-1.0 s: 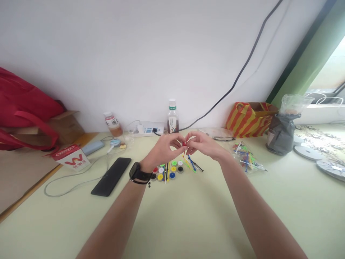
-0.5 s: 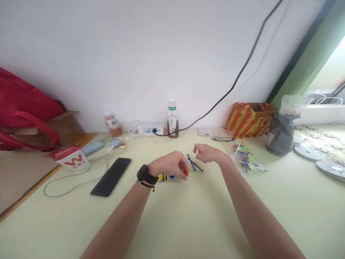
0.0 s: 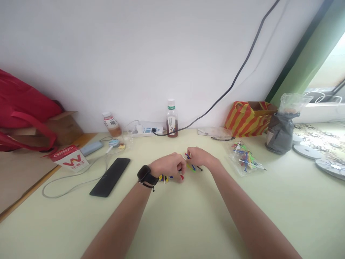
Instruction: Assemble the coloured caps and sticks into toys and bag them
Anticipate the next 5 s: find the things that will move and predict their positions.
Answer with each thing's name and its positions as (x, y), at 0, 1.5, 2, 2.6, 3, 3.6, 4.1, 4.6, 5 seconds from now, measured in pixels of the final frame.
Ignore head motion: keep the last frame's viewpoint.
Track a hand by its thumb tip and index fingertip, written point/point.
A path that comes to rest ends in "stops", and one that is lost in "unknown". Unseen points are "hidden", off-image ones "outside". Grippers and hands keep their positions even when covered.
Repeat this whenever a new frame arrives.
bunch of coloured sticks: (194, 165) (182, 174) (182, 175) (182, 176) (182, 176) (182, 176) (182, 176) hidden hidden
clear plastic bag: (240, 152) (240, 152) (240, 152) (240, 152) (236, 157) (203, 155) (199, 159) (208, 145) (231, 127)
left hand: (181, 182)/(182, 176) (171, 162)/(171, 164) (174, 162)/(173, 162) (179, 171)/(179, 164) (182, 165)/(181, 162) (186, 164)/(185, 161) (190, 166)/(193, 157) (204, 167)/(202, 151) (206, 173)/(208, 162)
right hand: (187, 163)/(189, 157) (184, 180)/(188, 175) (179, 179)/(187, 174) (189, 171)/(190, 171) (226, 150)/(227, 152) (202, 147)/(201, 148) (203, 150)/(205, 151) (215, 138)/(215, 137) (246, 125)/(238, 123)

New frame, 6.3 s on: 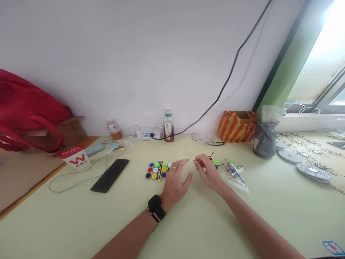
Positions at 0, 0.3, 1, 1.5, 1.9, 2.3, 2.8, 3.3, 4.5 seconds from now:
white cap: (196, 161) (190, 168) (189, 175) hidden hidden hidden (182, 164) hidden hidden
white stick: (195, 161) (192, 172) (193, 168) (198, 172) stops
red cap: (193, 153) (193, 153) hidden hidden (195, 164) (191, 170) (191, 178) hidden (186, 164)
red stick: (197, 152) (197, 152) (200, 157) (201, 160) (194, 159) (191, 171) (195, 164) stops
black stick: (211, 155) (211, 155) (211, 155) (211, 155) (211, 155) (211, 155) (211, 155) (209, 159) (207, 163)
left hand: (191, 173)/(191, 162) (190, 171)/(193, 166) (189, 176)/(191, 177) (186, 174)/(190, 172) (191, 174)/(194, 163) (191, 174)/(195, 170) (191, 179)/(191, 180) (190, 177)/(191, 174) (190, 177)/(192, 167)
right hand: (196, 162)/(195, 164) (190, 165)/(190, 168) (198, 166)/(195, 164) (207, 162)/(203, 162) (195, 163)/(193, 163) (193, 172)/(192, 171) (205, 163)/(201, 160) (216, 160)/(212, 160) (217, 159)/(214, 160)

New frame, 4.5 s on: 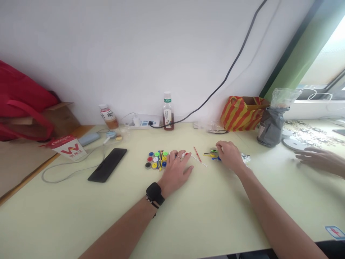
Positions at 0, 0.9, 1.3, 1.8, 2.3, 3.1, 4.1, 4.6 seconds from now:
black cap: hidden (192, 157) (193, 161) (188, 166) (185, 161) hidden hidden hidden
black stick: (210, 153) (193, 157) (195, 163) (200, 154) (196, 155) (198, 159) (200, 161) (200, 161)
left hand: (191, 167)/(193, 157) (191, 161)/(194, 158) (193, 165)/(197, 162) (189, 167)/(191, 167) (185, 163)/(190, 159) (192, 167)/(196, 161) (202, 181)/(208, 174) (202, 181)/(205, 176)
right hand: (219, 148)/(216, 149) (192, 157)/(191, 160) (196, 163)/(193, 161) (202, 157)/(196, 152) (201, 159)/(198, 161) (201, 162)/(201, 164) (201, 158)/(201, 161) (203, 158)/(203, 160)

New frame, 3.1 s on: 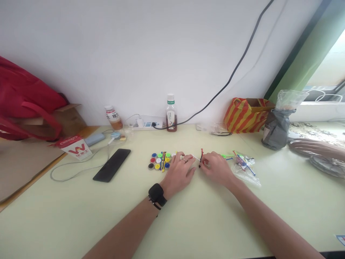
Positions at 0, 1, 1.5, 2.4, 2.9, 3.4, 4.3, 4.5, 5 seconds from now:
green cap: hidden hidden hidden (223, 154) (212, 157) (197, 162) (194, 169) (193, 166) (192, 163)
green stick: (228, 157) hidden hidden hidden (220, 151) (198, 168) (204, 160) stops
left hand: (195, 169)/(199, 162) (205, 183)/(211, 176) (205, 183)/(208, 178) (208, 186)/(210, 171) (191, 164)/(191, 155) (196, 167)/(200, 160) (195, 168)/(198, 167) (190, 165)/(193, 158) (192, 166)/(195, 161)
right hand: (204, 164)/(203, 165) (203, 160)/(203, 162) (206, 159)/(206, 162) (224, 156)/(221, 155) (218, 147)/(215, 147) (198, 161)/(198, 159) (209, 157)/(206, 154) (216, 155)/(214, 151) (221, 150)/(216, 145)

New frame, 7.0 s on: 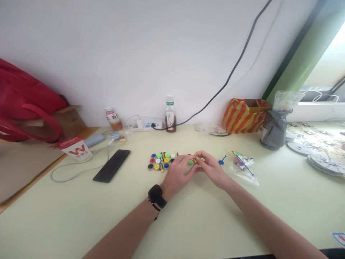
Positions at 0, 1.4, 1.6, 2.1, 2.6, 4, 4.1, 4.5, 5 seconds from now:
yellow cap: (195, 161) (184, 167) (184, 167) (183, 166) hidden (183, 166) stops
yellow stick: (196, 163) (205, 160) (205, 160) (205, 160) hidden hidden hidden hidden hidden
blue cap: (221, 163) (219, 160) (219, 161) (211, 152) (196, 165) (189, 167) stops
blue stick: (224, 158) (216, 160) (215, 159) (210, 147) (197, 166) (198, 159) (196, 159) (195, 157) (194, 154)
left hand: (195, 166)/(198, 161) (184, 167)/(189, 160) (184, 167)/(188, 160) (184, 166)/(187, 160) (196, 169)/(200, 166) (180, 154)/(181, 150) (184, 160)/(184, 154) (192, 167)/(194, 159) (157, 152)/(157, 145)
right hand: (195, 156)/(194, 160) (224, 163)/(221, 163) (225, 163)/(222, 162) (213, 158)/(209, 153) (201, 167)/(198, 165) (198, 163)/(197, 166) (197, 163)/(194, 166) (197, 163)/(193, 162) (193, 165)/(192, 153)

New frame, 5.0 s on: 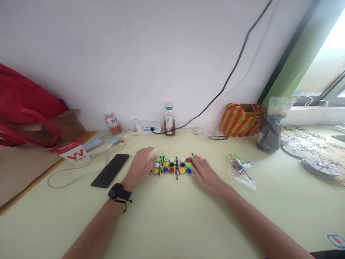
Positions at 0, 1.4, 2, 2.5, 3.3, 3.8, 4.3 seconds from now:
clear plastic bag: (241, 171) (241, 171) (221, 156) (226, 136) (225, 125) (225, 123) hidden
left hand: (156, 156)/(156, 149) (191, 168)/(190, 162) (198, 170)/(197, 169) (194, 173)/(195, 170) (200, 165)/(201, 163) (201, 162)/(201, 160) (205, 148)/(205, 144)
right hand: (192, 169)/(191, 157) (237, 156)/(237, 157) (220, 146)/(223, 147) (221, 134)/(221, 135) (238, 125)/(235, 123) (230, 124)/(229, 124) unknown

